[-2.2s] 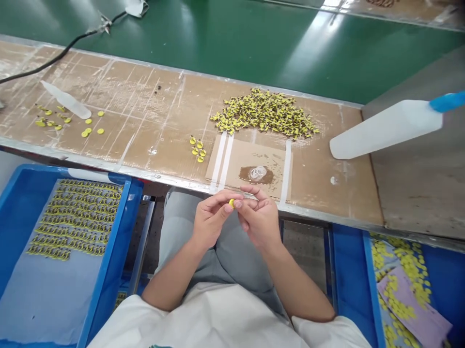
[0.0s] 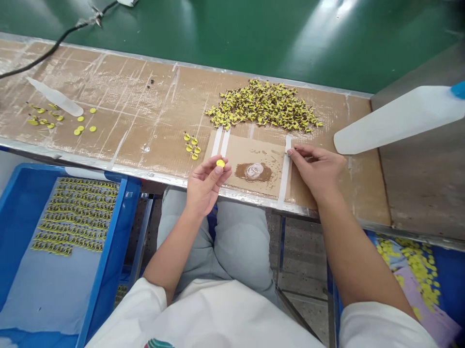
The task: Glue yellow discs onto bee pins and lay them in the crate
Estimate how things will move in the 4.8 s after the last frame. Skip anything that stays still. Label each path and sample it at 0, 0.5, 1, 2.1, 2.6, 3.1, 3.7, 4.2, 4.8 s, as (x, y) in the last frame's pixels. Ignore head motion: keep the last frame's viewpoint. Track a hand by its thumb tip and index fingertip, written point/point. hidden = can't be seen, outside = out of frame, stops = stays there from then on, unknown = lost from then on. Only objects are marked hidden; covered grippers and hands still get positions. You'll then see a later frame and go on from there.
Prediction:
yellow disc: (220, 163) (218, 156) (216, 156) (217, 156) (223, 164) (240, 186) (238, 187) stops
yellow and black bee pin: (287, 152) (261, 169) (261, 169) (261, 172) (283, 167) (255, 186) (245, 187) (244, 186) (240, 189)
left hand: (223, 168)/(219, 158) (221, 159)/(217, 150) (219, 160)/(216, 151) (219, 160)/(217, 150) (222, 166)/(223, 158) (239, 185)/(243, 176) (237, 188)/(241, 178) stops
right hand: (292, 151)/(296, 146) (265, 171)/(268, 167) (264, 170)/(266, 168) (264, 175)/(265, 168) (286, 166)/(292, 162) (261, 186)/(270, 178) (253, 188)/(260, 181) (251, 187)/(258, 181) (245, 192)/(252, 185)

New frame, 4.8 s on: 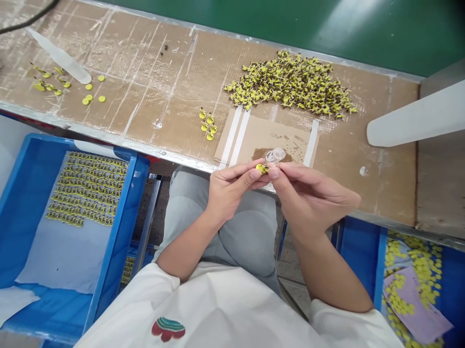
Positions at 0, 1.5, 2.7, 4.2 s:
yellow disc: (260, 169) (264, 177) (258, 193) (181, 201)
yellow and black bee pin: (265, 170) (268, 180) (264, 194) (185, 201)
left hand: (261, 170)/(262, 160) (265, 187)/(268, 167) (251, 204)/(272, 182) (182, 215)/(176, 195)
right hand: (271, 174)/(281, 166) (273, 180)/(283, 176) (268, 190)/(271, 186) (181, 197)/(197, 189)

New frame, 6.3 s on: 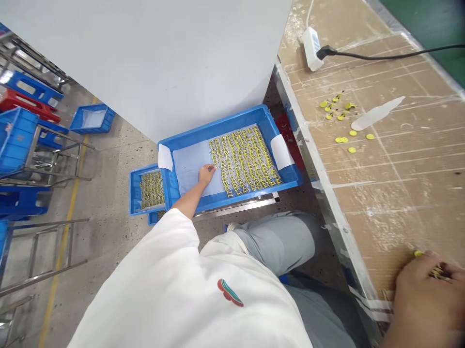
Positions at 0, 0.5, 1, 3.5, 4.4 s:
bunch of bee pins with yellow discs: hidden hidden (431, 260) hidden (238, 209)
left hand: (217, 167)/(214, 165) (217, 168)/(214, 166) (261, 193)/(264, 187) (219, 171)/(219, 169) (230, 193)/(232, 192)

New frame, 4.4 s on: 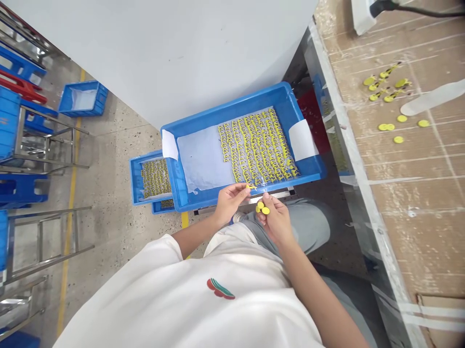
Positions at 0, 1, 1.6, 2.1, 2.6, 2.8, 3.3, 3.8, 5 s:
bunch of bee pins with yellow discs: (262, 208) (267, 214) (267, 214) (265, 203) (265, 200) (264, 202) (267, 205) (262, 198) (263, 201)
left hand: (250, 189)/(250, 186) (226, 165)/(224, 162) (226, 161)/(224, 160) (263, 206)/(265, 194) (259, 206)/(265, 197) (261, 208)/(267, 196) (263, 209)/(266, 200) (258, 201)/(257, 194) (226, 163)/(224, 162)
right hand: (265, 193)/(261, 204) (269, 201)/(268, 212) (269, 201)/(267, 212) (268, 192)/(264, 203) (271, 191)/(263, 200) (269, 191)/(263, 202) (274, 192)/(262, 200) (260, 202)/(259, 199) (265, 201)/(265, 198)

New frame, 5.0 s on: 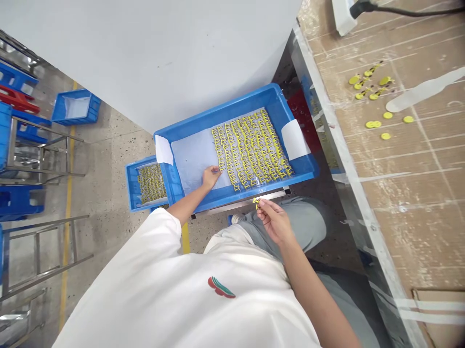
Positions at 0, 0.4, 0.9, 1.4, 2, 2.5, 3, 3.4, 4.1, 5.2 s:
bunch of bee pins with yellow discs: (257, 203) (236, 182) (231, 180) (237, 175) (232, 180) (232, 179) (240, 180) (232, 181) (242, 183) (241, 185)
left hand: (221, 166)/(218, 165) (227, 176)/(226, 169) (225, 176)/(223, 174) (224, 174)/(222, 172) (231, 186)/(231, 180) (227, 184)/(226, 179) (227, 182)/(225, 180) (230, 184)/(230, 180) (223, 176)/(222, 176) (222, 170)/(220, 170)
right hand: (259, 204)/(259, 200) (237, 179)/(238, 177) (228, 176)/(233, 174) (235, 170)/(239, 169) (228, 178)/(231, 173) (233, 169)/(231, 172) (236, 180)/(237, 177) (230, 181)/(229, 181) (242, 185)/(239, 181) (241, 185)/(238, 182)

